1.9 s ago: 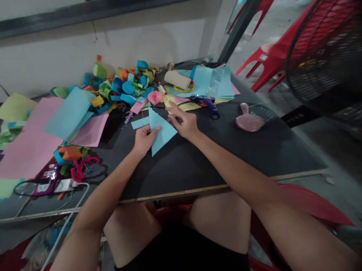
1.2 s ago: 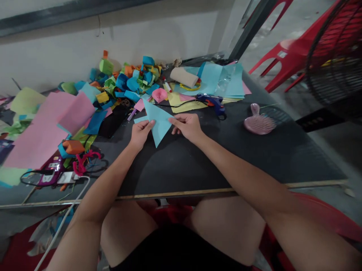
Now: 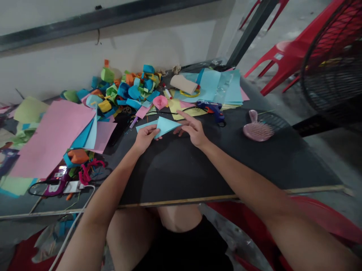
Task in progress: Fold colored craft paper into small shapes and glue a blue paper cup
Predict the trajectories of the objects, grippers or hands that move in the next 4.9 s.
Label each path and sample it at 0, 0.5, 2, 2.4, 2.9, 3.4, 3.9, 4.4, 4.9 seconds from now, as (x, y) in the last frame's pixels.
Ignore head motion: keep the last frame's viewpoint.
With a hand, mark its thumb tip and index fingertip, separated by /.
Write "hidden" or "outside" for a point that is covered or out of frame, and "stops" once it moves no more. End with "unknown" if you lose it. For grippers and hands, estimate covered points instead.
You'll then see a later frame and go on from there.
light blue square origami paper: (166, 126) (171, 133) (170, 130) (168, 130) (172, 130) stops
left hand: (162, 130)/(163, 128) (165, 136)/(165, 128) (162, 131)/(163, 129) (160, 134)/(161, 129) (163, 139)/(162, 127) (162, 140)/(163, 127) (160, 134)/(164, 129) (159, 131)/(164, 129) (163, 134)/(164, 135)
right hand: (180, 127)/(172, 119) (171, 133)/(170, 135) (171, 130)/(171, 129) (168, 133)/(168, 132) (167, 133)/(169, 134) (169, 135)/(169, 133) (168, 135)/(170, 133) (167, 135)/(168, 133) (165, 136)/(169, 137)

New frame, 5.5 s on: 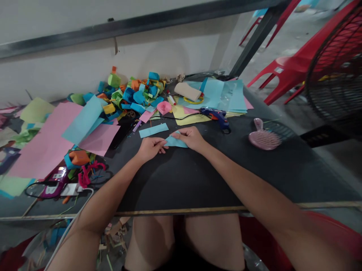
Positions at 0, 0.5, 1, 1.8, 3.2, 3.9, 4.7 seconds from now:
light blue square origami paper: (175, 142) (175, 140) (171, 137) (170, 136) (167, 133) (172, 147) (171, 151)
left hand: (168, 142)/(168, 147) (165, 140)/(166, 145) (162, 139)/(164, 141) (159, 137)/(161, 140) (158, 134)/(158, 139) (163, 144)/(162, 147) (166, 144)/(165, 148)
right hand: (171, 136)/(170, 138) (173, 134)/(177, 142) (172, 139)/(176, 144) (177, 144)/(179, 144) (183, 136)/(179, 150) (173, 135)/(186, 146) (166, 141)/(178, 148)

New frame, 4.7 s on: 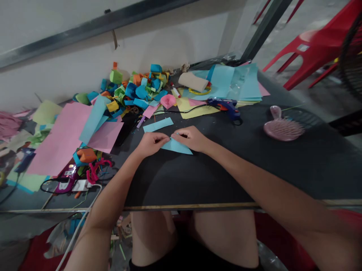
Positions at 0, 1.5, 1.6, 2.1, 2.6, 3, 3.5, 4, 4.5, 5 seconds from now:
light blue square origami paper: (176, 146) (171, 136) (172, 136) (171, 126) (171, 124) (170, 127) (168, 127) (173, 119) (175, 121) (171, 128)
left hand: (170, 139)/(169, 143) (167, 130)/(166, 134) (168, 132)/(167, 136) (163, 136)/(162, 140) (164, 135)/(163, 132) (165, 137)/(163, 125) (164, 134)/(163, 125) (167, 135)/(164, 124) (171, 139)/(170, 131) (165, 134)/(165, 124)
right hand: (170, 135)/(183, 142) (176, 141)/(179, 144) (178, 140)/(181, 143) (182, 127)/(182, 131) (183, 125)/(181, 124) (182, 127)/(178, 124) (178, 133)/(176, 127) (181, 124)/(179, 128) (182, 124)/(180, 125) (180, 129)/(179, 130)

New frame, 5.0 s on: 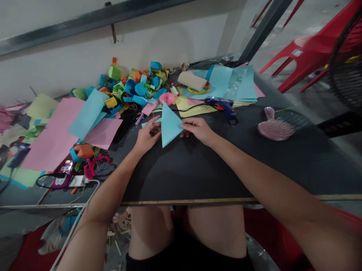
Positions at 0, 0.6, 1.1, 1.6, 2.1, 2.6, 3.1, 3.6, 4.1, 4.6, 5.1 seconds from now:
light blue square origami paper: (169, 126) (169, 124) (169, 125) (169, 127) (176, 131) (173, 143) (176, 149) (173, 135) (176, 132) (177, 131) (177, 127)
left hand: (163, 131)/(164, 121) (167, 127)/(167, 135) (171, 132)/(170, 137) (170, 133)/(156, 117) (171, 136)/(167, 144) (172, 135)/(171, 137) (174, 139)/(175, 138) (168, 131)/(169, 130) (170, 135)/(176, 131) (170, 136)/(176, 133) (166, 131)/(170, 130)
right hand: (178, 126)/(177, 128) (175, 126)/(179, 135) (174, 128)/(176, 131) (178, 134)/(175, 133) (181, 126)/(181, 126) (178, 132)/(177, 129) (181, 136)/(186, 130) (187, 126)/(193, 117) (181, 132)/(182, 130) (181, 134)/(183, 131) (190, 126)/(192, 124)

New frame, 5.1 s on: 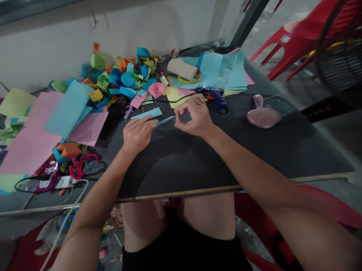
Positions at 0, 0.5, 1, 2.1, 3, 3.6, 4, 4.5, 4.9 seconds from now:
light blue square origami paper: (165, 120) (173, 140) (158, 128) (166, 127) (155, 126) (159, 120) (150, 112) (152, 115) (155, 119)
left hand: (154, 125)/(159, 124) (161, 133)/(169, 133) (158, 124)/(158, 115) (160, 128)/(165, 126) (147, 117)/(148, 116) (158, 129)/(154, 117) (144, 114)/(144, 118) (147, 117)/(146, 121) (151, 120)/(147, 122)
right hand: (179, 118)/(181, 116) (167, 125)/(161, 128) (161, 124)/(163, 125) (171, 128)/(174, 121) (168, 119)/(167, 115) (162, 126)/(172, 128) (165, 121)/(177, 126) (160, 134)/(165, 105) (158, 135)/(160, 105)

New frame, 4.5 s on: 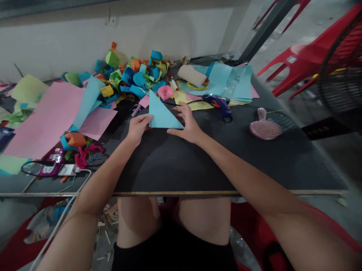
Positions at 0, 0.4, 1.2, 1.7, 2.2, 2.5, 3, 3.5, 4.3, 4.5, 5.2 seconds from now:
light blue square origami paper: (161, 115) (163, 119) (159, 115) (165, 121) (163, 122) (165, 124) (168, 124) (169, 129) (169, 142) (176, 140) (170, 131)
left hand: (156, 116)/(154, 120) (159, 119)/(154, 121) (156, 117)/(146, 124) (158, 117)/(149, 127) (153, 116)/(150, 125) (156, 118)/(147, 128) (160, 123)/(155, 129) (159, 124)/(157, 128) (160, 132)/(165, 119) (167, 129)/(167, 114) (167, 123)/(166, 127)
right hand: (166, 134)/(174, 107) (163, 135)/(169, 106) (173, 123)/(171, 112) (177, 128)/(170, 124) (173, 121)/(171, 129) (170, 120)/(170, 125) (174, 122)/(174, 122) (175, 123)/(172, 119) (186, 123)/(172, 142) (171, 132)/(164, 138) (171, 120)/(170, 121)

